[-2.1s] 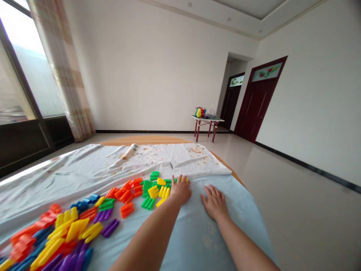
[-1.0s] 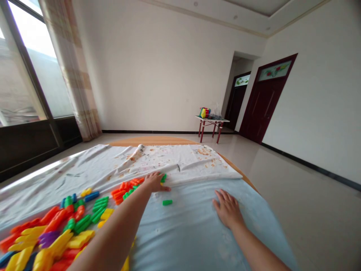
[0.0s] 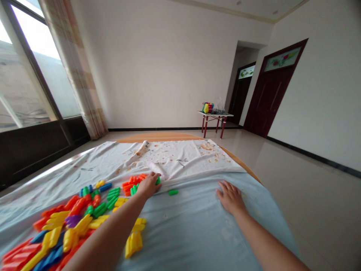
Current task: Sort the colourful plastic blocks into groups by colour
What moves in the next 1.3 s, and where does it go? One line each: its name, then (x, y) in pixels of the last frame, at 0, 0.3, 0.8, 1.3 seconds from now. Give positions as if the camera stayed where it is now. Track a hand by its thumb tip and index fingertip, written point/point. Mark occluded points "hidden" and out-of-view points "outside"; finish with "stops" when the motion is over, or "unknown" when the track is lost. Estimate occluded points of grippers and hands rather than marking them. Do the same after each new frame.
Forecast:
pile of colourful plastic blocks: (82, 222) (90, 224) (82, 225) (84, 222)
small single green block: (173, 192) (173, 192) (173, 196) (166, 223)
left hand: (160, 183)/(161, 176) (136, 198)/(140, 188) (172, 201)/(174, 199) (148, 182)/(145, 177)

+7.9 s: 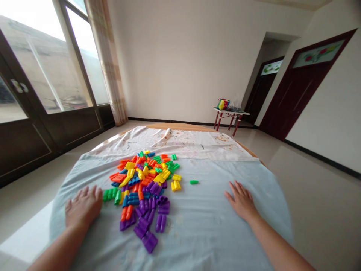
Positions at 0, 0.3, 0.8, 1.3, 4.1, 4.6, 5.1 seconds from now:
pile of colourful plastic blocks: (144, 188) (144, 188) (144, 188) (144, 188) (149, 188) (151, 190) (154, 192)
left hand: (98, 190)/(95, 186) (100, 192)/(95, 189) (114, 159)/(112, 158) (119, 158)/(116, 156) (146, 159)/(145, 160) unknown
right hand: (228, 192)/(231, 182) (228, 194)/(232, 185) (202, 186)/(207, 177) (201, 187)/(206, 176) (202, 182)/(205, 176) stops

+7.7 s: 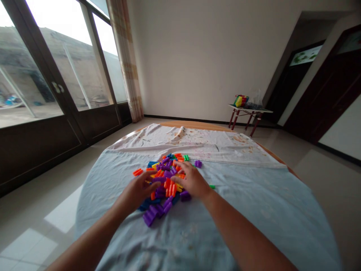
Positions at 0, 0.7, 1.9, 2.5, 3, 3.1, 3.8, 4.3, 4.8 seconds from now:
pile of colourful plastic blocks: (165, 184) (165, 184) (163, 185) (163, 187) (159, 190) (160, 191) (165, 191) (183, 188) (190, 187)
small single green block: (212, 187) (199, 174) hidden hidden hidden hidden hidden hidden hidden
purple plastic block: (198, 163) (198, 163) (198, 163) (196, 164) (155, 165) hidden hidden hidden hidden
left hand: (158, 186)/(157, 181) (123, 196)/(123, 189) (130, 179)/(130, 178) (130, 179)/(130, 178) (121, 184)/(124, 178) (120, 184)/(123, 179) (119, 184)/(123, 179) (120, 183)/(123, 178) (119, 185)/(121, 177)
right hand: (174, 181)/(173, 168) (197, 176)/(195, 173) (175, 168)/(175, 168) (196, 167)/(194, 163) (149, 167)/(150, 162) (134, 174)/(136, 168) (141, 188)/(143, 179) (183, 190)/(181, 182) (124, 206)/(125, 193)

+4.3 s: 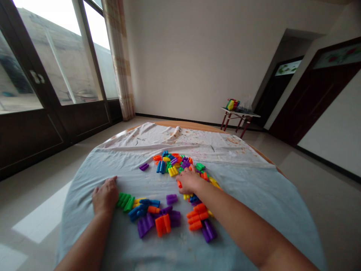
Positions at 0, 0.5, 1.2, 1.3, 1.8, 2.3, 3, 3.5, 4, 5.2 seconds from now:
pile of colourful plastic blocks: (180, 188) (188, 187) (193, 191) (192, 192) (193, 186) (196, 200) (193, 192) (190, 195) (197, 195) (196, 187)
purple two-peg block: (144, 166) (144, 166) (144, 166) (144, 166) (153, 165) (184, 173) hidden hidden hidden hidden
blue plastic block: hidden hidden hidden hidden (167, 153) (167, 153) (167, 153) (174, 153) (185, 167) hidden
left hand: (112, 184)/(115, 179) (111, 187)/(114, 178) (130, 179)/(123, 175) (132, 180)/(124, 174) unknown
right hand: (181, 191)/(179, 183) (118, 209)/(119, 195) (175, 211)/(175, 201) (162, 188)/(162, 181) (151, 168)/(155, 164) (182, 176)/(183, 171) (168, 164)/(167, 161) (175, 156)/(174, 153) (186, 171)/(183, 168) (144, 158)/(150, 151)

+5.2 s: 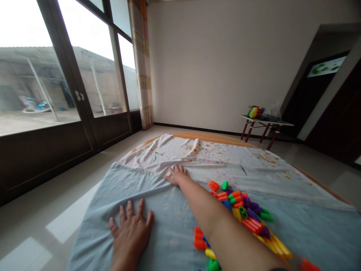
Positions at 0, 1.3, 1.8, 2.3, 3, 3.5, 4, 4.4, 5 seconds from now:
pile of colourful plastic blocks: (237, 222) (237, 222) (237, 222) (234, 256) (221, 244) (230, 261) (218, 244) (217, 243) (221, 242)
orange plastic block: (308, 266) (308, 266) outside hidden hidden hidden hidden hidden hidden
right hand: (164, 177)/(170, 168) (292, 210)/(296, 203) (278, 230)/(267, 209) (219, 201)/(216, 188) (219, 183)/(218, 184) outside/(267, 260) (207, 253)/(213, 202) outside/(230, 245) (237, 261)/(235, 227)

